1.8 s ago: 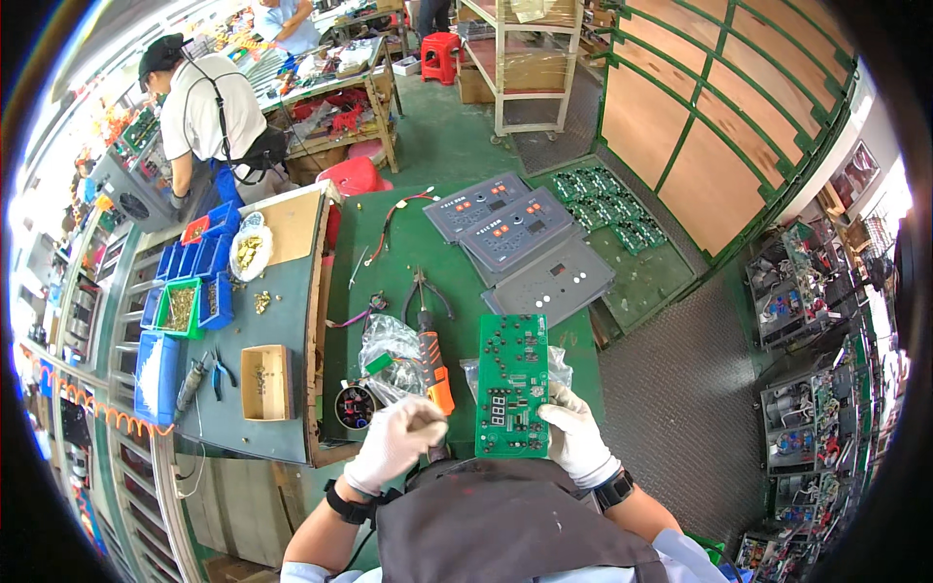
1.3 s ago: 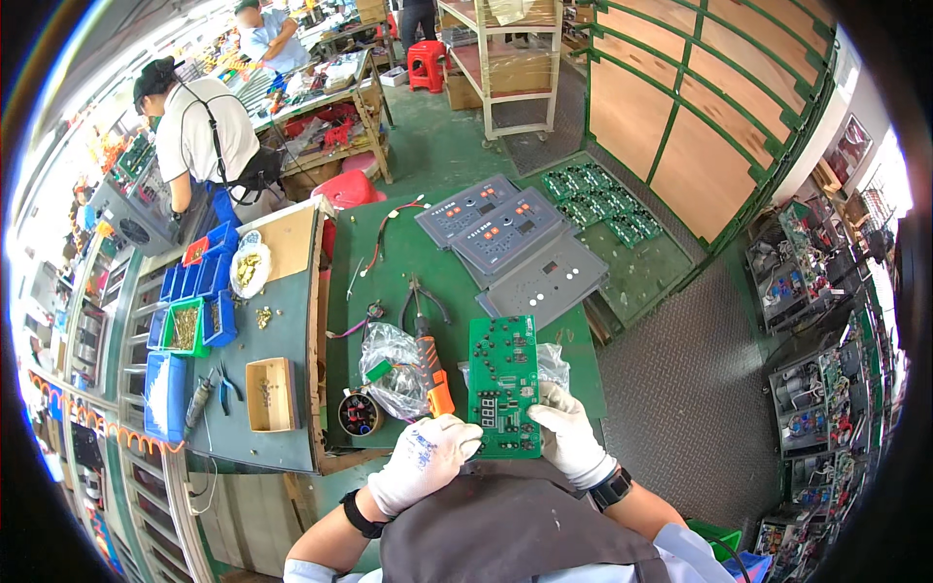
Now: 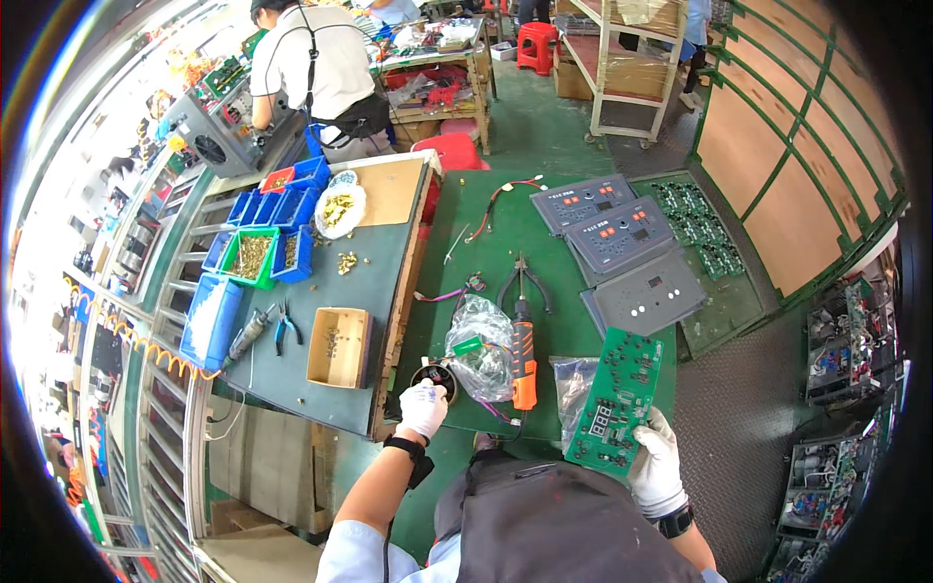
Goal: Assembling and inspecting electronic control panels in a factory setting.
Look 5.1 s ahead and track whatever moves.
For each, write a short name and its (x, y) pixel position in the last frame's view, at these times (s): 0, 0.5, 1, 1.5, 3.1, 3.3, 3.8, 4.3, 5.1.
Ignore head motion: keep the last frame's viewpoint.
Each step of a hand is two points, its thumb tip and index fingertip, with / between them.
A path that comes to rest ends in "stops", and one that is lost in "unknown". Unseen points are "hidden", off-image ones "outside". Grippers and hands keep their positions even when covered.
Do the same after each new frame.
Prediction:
large green circuit board: (615, 401) (629, 398) (628, 391) (631, 388) (717, 435) (735, 440) (748, 423) (762, 354) (628, 403)
gray metal control panel: (647, 297) (647, 297) (647, 297) (647, 297) (647, 297) (634, 299) (643, 297) (727, 300) (661, 386)
left hand: (443, 398)/(441, 397) (437, 391)/(434, 391) (588, 456)/(595, 447) (576, 460)/(587, 450) (629, 280)/(626, 275) (611, 283)/(603, 274) (622, 277)/(620, 263) (696, 305)/(713, 258) (574, 426)/(630, 355)
right hand: (639, 433)/(633, 401) (642, 431)/(640, 402) (637, 423)/(630, 392) (635, 423)/(630, 392) (742, 446)/(686, 426) (754, 456)/(710, 428) (758, 443)/(735, 404) (762, 359)/(738, 332) (630, 407)/(602, 332)

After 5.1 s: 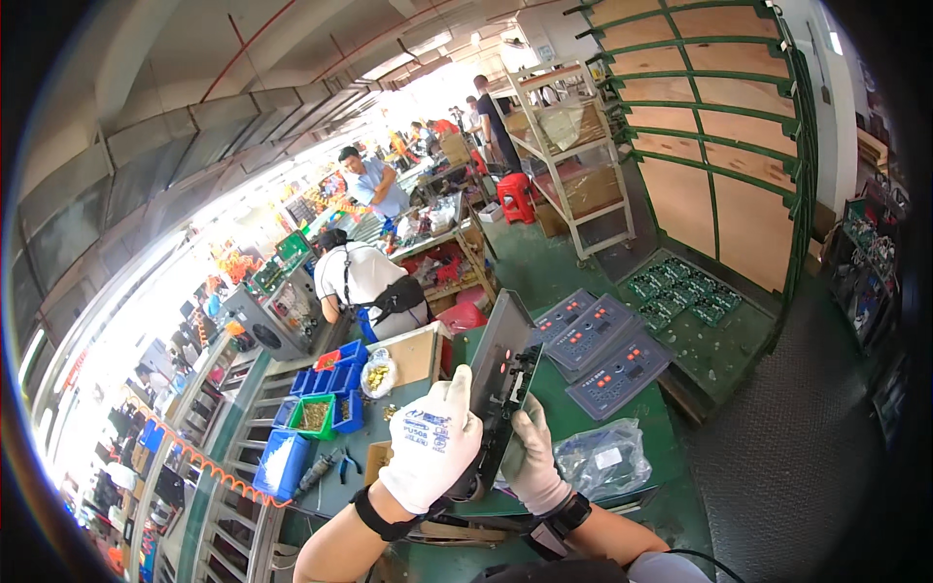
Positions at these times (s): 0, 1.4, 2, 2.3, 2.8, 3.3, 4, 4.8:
large green circuit board: (509, 408) (447, 435) (380, 469) (394, 472) stops
gray metal control panel: (493, 382) (453, 444) (387, 473) (400, 473) (392, 469) stops
orange and black electric screwdriver: (530, 458) (530, 458) (530, 458) (530, 458) (530, 458) (536, 443) (398, 449) (419, 464)
left hand: (463, 415)/(467, 370) (459, 459)/(461, 450) (376, 476)/(388, 470) (394, 480)/(401, 473) (385, 482)/(385, 464) (384, 472)/(386, 465) (394, 486)/(402, 474) (297, 459)/(300, 459)
right hand: (520, 414)/(511, 386) (464, 457)/(472, 430) (398, 486)/(409, 459) (405, 488)/(415, 462) (400, 486)/(408, 461) (537, 465)/(557, 448) (384, 476)/(421, 448) (417, 456)/(432, 449)

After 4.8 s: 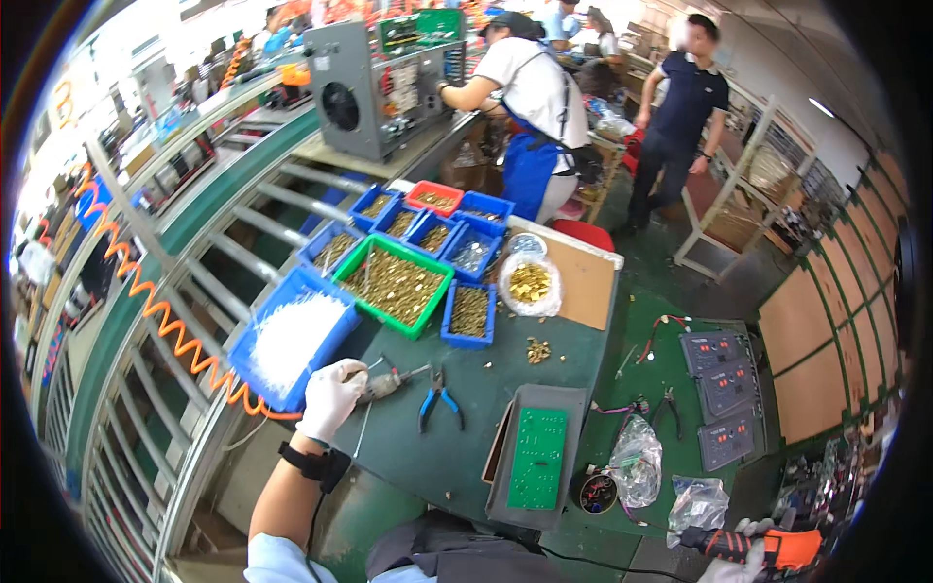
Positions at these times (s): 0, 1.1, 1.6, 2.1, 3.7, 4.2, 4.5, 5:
orange and black electric screwdriver: (755, 547) hidden outside outside (691, 571) (719, 531) (718, 526) (721, 537)
handful of small screws: hidden hidden hidden (417, 287) (465, 453) stops
left hand: (362, 377)/(363, 374) (378, 218)/(379, 219) (379, 225)/(381, 224) (414, 294)/(424, 299) (500, 480)/(517, 487) (527, 488)/(535, 497) (535, 492)/(539, 500) (536, 497)/(535, 512)
right hand: (762, 541)/(762, 529) outside outside outside (710, 578)/(741, 537) (739, 529)/(756, 489) (732, 524)/(750, 487) (732, 538)/(752, 492)

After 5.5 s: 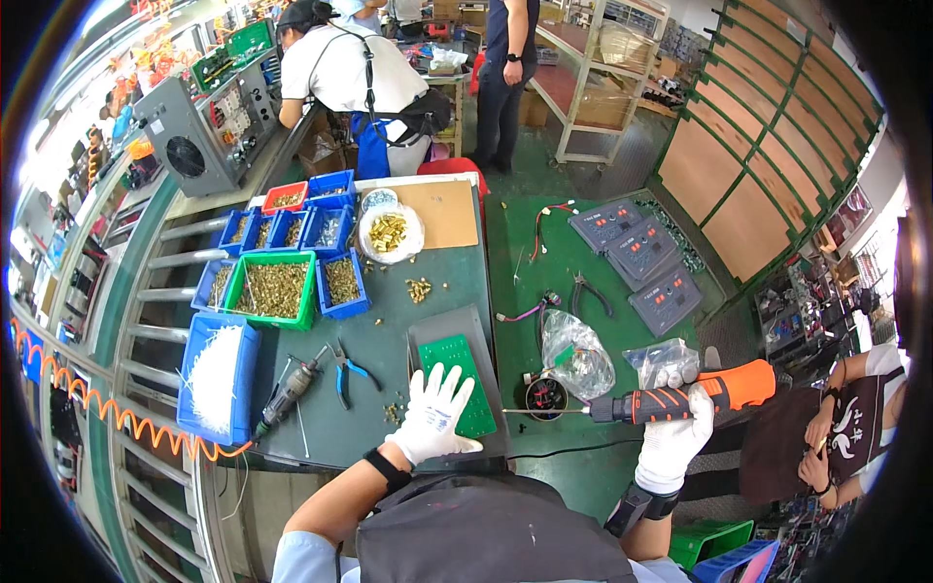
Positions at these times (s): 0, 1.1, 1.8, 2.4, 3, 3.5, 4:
orange and black electric screwdriver: (685, 399) (632, 368) (586, 357) (518, 404) (495, 351) (717, 398) (640, 356)
right hand: (694, 394)/(697, 373) (616, 364)/(652, 325) (546, 363)/(582, 308) (478, 416)/(487, 355) (465, 387)/(461, 333) (728, 391)/(727, 383) (645, 356)/(630, 356)

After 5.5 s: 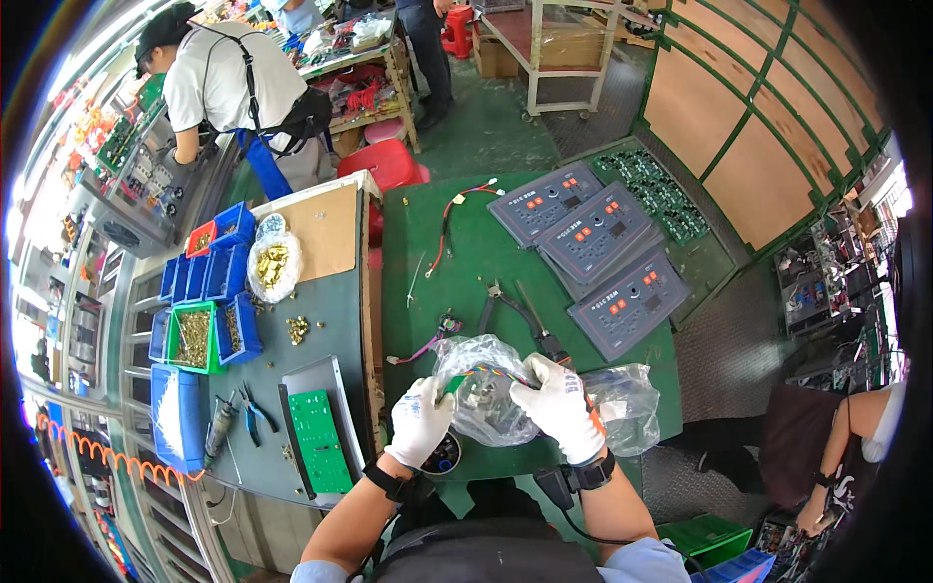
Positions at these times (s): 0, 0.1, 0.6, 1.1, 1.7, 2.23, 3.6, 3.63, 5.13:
clear plastic bag of wired parts: (487, 391) (487, 391) (484, 373) (454, 365) (458, 368) (479, 378) (484, 383) (484, 383) (446, 421)
left hand: (448, 397)/(440, 387) (452, 395)/(444, 385) (488, 380)/(489, 374) (461, 387)/(459, 359) (469, 380)/(467, 362) (484, 390)/(491, 374) (490, 397)/(494, 377) (490, 397)/(495, 377) (286, 464)/(309, 463)
right hand: (519, 391)/(528, 384) (520, 378)/(531, 371) (528, 383)/(543, 359) (486, 456)/(499, 419) (488, 444)/(501, 418) (506, 436)/(518, 419) (495, 432)/(499, 406) (497, 431)/(504, 403) (292, 456)/(285, 439)

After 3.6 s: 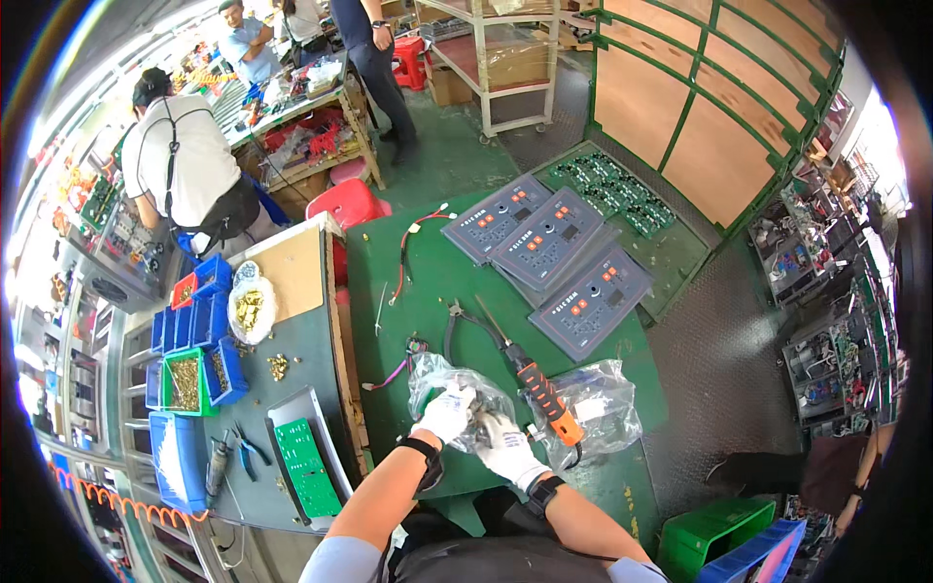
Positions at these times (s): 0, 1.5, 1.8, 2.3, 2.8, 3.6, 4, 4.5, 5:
gray pneumatic screwdriver with coiled hose: (217, 469) (217, 469) (219, 481) (181, 475) (185, 466) (224, 465) (245, 456) (295, 416) (293, 399)
clear plastic bag of wired parts: (459, 399) (417, 435) stops
left hand: (468, 412)/(471, 393) (278, 491)/(298, 489) (226, 532)/(235, 530) (220, 528)/(229, 523) (257, 505)/(260, 494) (277, 507)/(281, 496) (297, 505)/(304, 495) (314, 468)/(319, 459) (312, 435)/(313, 420)
right hand: (476, 443)/(479, 415) (280, 481)/(271, 465) (231, 478)/(213, 465) (199, 495)/(184, 479) (185, 468)/(178, 424) (219, 470)/(217, 428) (245, 465)/(239, 426) (284, 420)/(284, 395) (272, 410)/(280, 381)

